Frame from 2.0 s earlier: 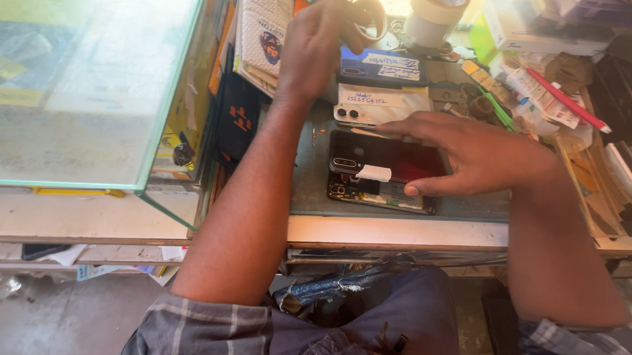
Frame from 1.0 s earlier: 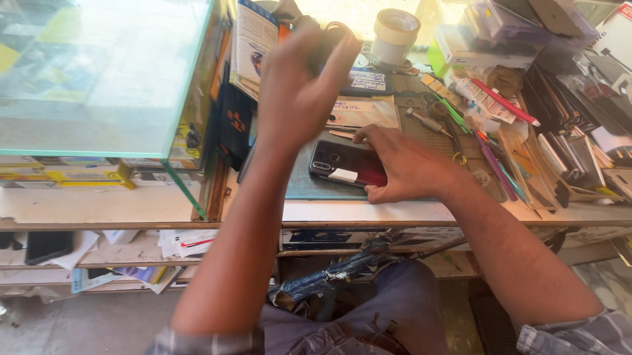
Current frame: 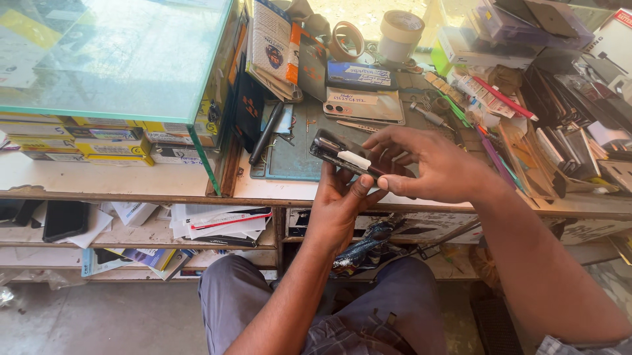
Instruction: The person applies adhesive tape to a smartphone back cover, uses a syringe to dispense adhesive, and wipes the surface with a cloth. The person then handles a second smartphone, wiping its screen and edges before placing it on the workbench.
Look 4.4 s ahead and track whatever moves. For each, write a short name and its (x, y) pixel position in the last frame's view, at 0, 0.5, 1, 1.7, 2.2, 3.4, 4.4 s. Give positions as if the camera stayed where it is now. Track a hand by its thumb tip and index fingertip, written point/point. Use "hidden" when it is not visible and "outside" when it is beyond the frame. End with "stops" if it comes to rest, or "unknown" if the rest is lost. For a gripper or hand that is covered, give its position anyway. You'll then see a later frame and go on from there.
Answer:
black and red smartphone: (363, 163) (369, 169) (375, 176) (363, 163) (365, 169) (406, 245) (391, 221)
small white tape strip: (354, 160) (363, 170) (365, 173) (346, 155) (348, 161) (394, 245) (363, 205)
left hand: (369, 176)/(350, 146) (376, 185)/(358, 152) (379, 189)/(361, 152) (363, 168)/(348, 147) (370, 163)/(370, 156) (416, 251)/(405, 259) (389, 203)/(391, 217)
right hand: (383, 184)/(370, 148) (389, 200)/(367, 155) (392, 203)/(368, 157) (394, 205)/(383, 160) (404, 197)/(389, 163) (422, 220)/(423, 215) (420, 209)/(392, 216)

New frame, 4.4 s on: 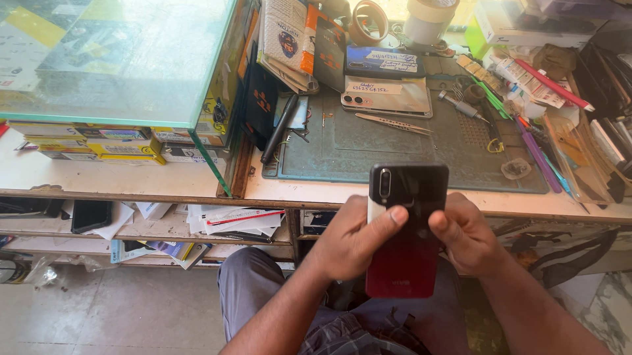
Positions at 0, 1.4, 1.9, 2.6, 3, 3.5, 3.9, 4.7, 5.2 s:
black and red smartphone: (406, 231) (389, 186) (397, 197) (395, 214) (406, 214) (382, 198) (400, 189) (405, 213) (405, 215)
small white tape strip: (374, 211) hidden hidden hidden (384, 225) (376, 209) (425, 182) hidden hidden
left hand: (402, 213)/(406, 226) (359, 155)/(351, 122) (360, 179)/(362, 168) (361, 185)/(378, 189) (351, 188)/(394, 136) (345, 187)/(352, 131) (408, 199)/(355, 124) (416, 228)/(388, 159) (412, 228)/(385, 161)
right hand: (439, 218)/(408, 222) (396, 234)/(403, 226) (403, 238)/(414, 188) (389, 231)/(396, 199) (423, 210)/(415, 189) (380, 237)/(392, 202) (423, 222)/(430, 201) (449, 204)/(445, 196) (453, 203)/(445, 199)

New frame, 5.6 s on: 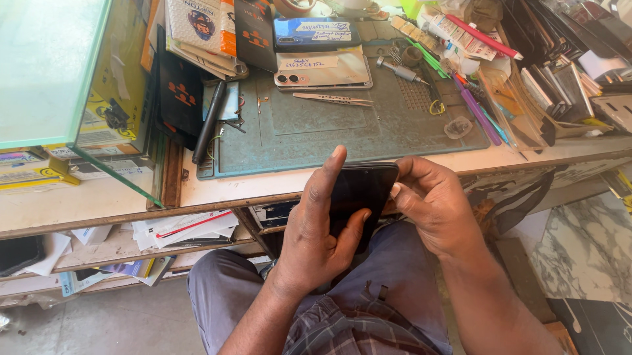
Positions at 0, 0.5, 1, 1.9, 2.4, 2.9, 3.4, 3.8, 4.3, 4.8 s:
black and red smartphone: (355, 205) (347, 213) (338, 204) (303, 173) (354, 203) (357, 204) (372, 215) (362, 204) (331, 149) (336, 132)
small white tape strip: (395, 189) (385, 198) (380, 209) (415, 197) (406, 202) (406, 204) (407, 206) (407, 207) (433, 169) hidden
left hand: (363, 214)/(333, 148) (355, 215)/(315, 145) (348, 198)/(296, 131) (329, 165)/(300, 91) (359, 151)/(378, 149) (365, 154)/(402, 166) (388, 170)/(385, 144) (391, 159)/(372, 127) (332, 180)/(337, 125) (351, 167)/(353, 105)
right hand: (396, 189)/(388, 178) (394, 192)/(385, 188) (398, 206)/(388, 213) (425, 207)/(431, 192) (421, 202)/(420, 193) (398, 203)/(387, 197) (410, 196)/(395, 213) (413, 193)/(388, 200) (419, 175)/(423, 159) (422, 169)/(429, 154)

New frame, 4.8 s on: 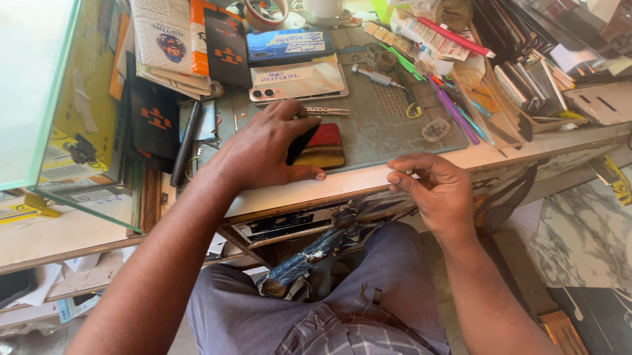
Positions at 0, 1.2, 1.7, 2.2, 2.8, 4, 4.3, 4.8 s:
small white tape strip: hidden (304, 143) (272, 121) (293, 141) (286, 146) hidden hidden (279, 134)
left hand: (321, 180)/(319, 118) (305, 147)/(301, 143) (272, 122)/(270, 127) (296, 140)/(289, 144) (289, 145)/(279, 150) (307, 166)/(285, 161) (308, 168)/(286, 161) (284, 135)/(269, 143)
right hand: (392, 176)/(397, 161) (361, 76)/(356, 75) (363, 86)/(360, 82) (359, 120)/(359, 113) (352, 127)/(361, 122) (86, 118)/(99, 117) (96, 125)/(98, 126) (237, 75)/(239, 74)

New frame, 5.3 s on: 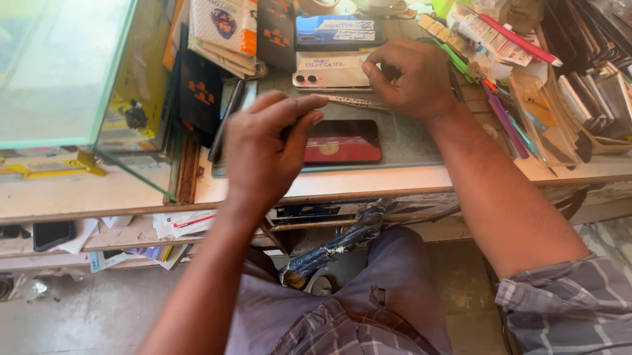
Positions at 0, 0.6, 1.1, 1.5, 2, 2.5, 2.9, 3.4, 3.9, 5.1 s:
black and red smartphone: (334, 142) (334, 142) (334, 142) (352, 138) (330, 123) (384, 42) (366, 45) (369, 56) (365, 59) (453, 21)
left hand: (317, 107)/(323, 98) outside outside (338, 156)/(330, 122) (337, 134)/(327, 100) (392, 93)/(360, 25) (378, 89)/(361, 55) (369, 87)/(368, 62) (368, 90)/(362, 58) (360, 57)/(347, 34)
right hand: (368, 64)/(374, 65) (403, 36)/(408, 38) (412, 33)/(419, 35) (418, 21)/(424, 25) (394, 45)/(387, 55) (414, 21)/(400, 39) (410, 54)/(398, 1) (388, 58)/(385, 14) (384, 62)/(382, 14) (465, 5)/outside

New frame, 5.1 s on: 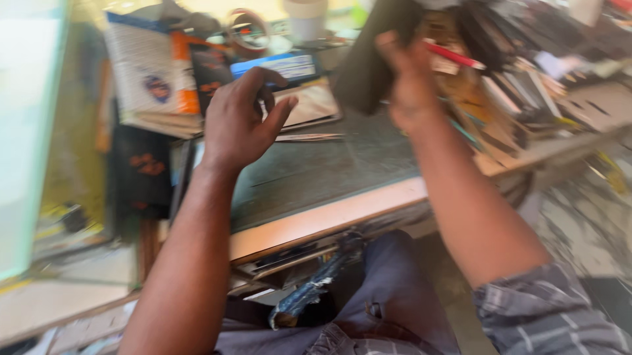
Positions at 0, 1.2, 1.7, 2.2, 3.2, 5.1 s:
black and red smartphone: (375, 54) (309, 95) (312, 97) (315, 97) (299, 87) (304, 84)
left hand: (295, 99)/(277, 79) (312, 142)/(293, 80) (313, 143)/(294, 80) (314, 144)/(291, 86) (312, 127)/(278, 76) (302, 132)/(265, 58)
right hand: (383, 36)/(384, 18) (322, 114)/(317, 28) (321, 121)/(313, 32) (322, 124)/(312, 38) (329, 112)/(339, 60) (463, 145)/(451, 132)

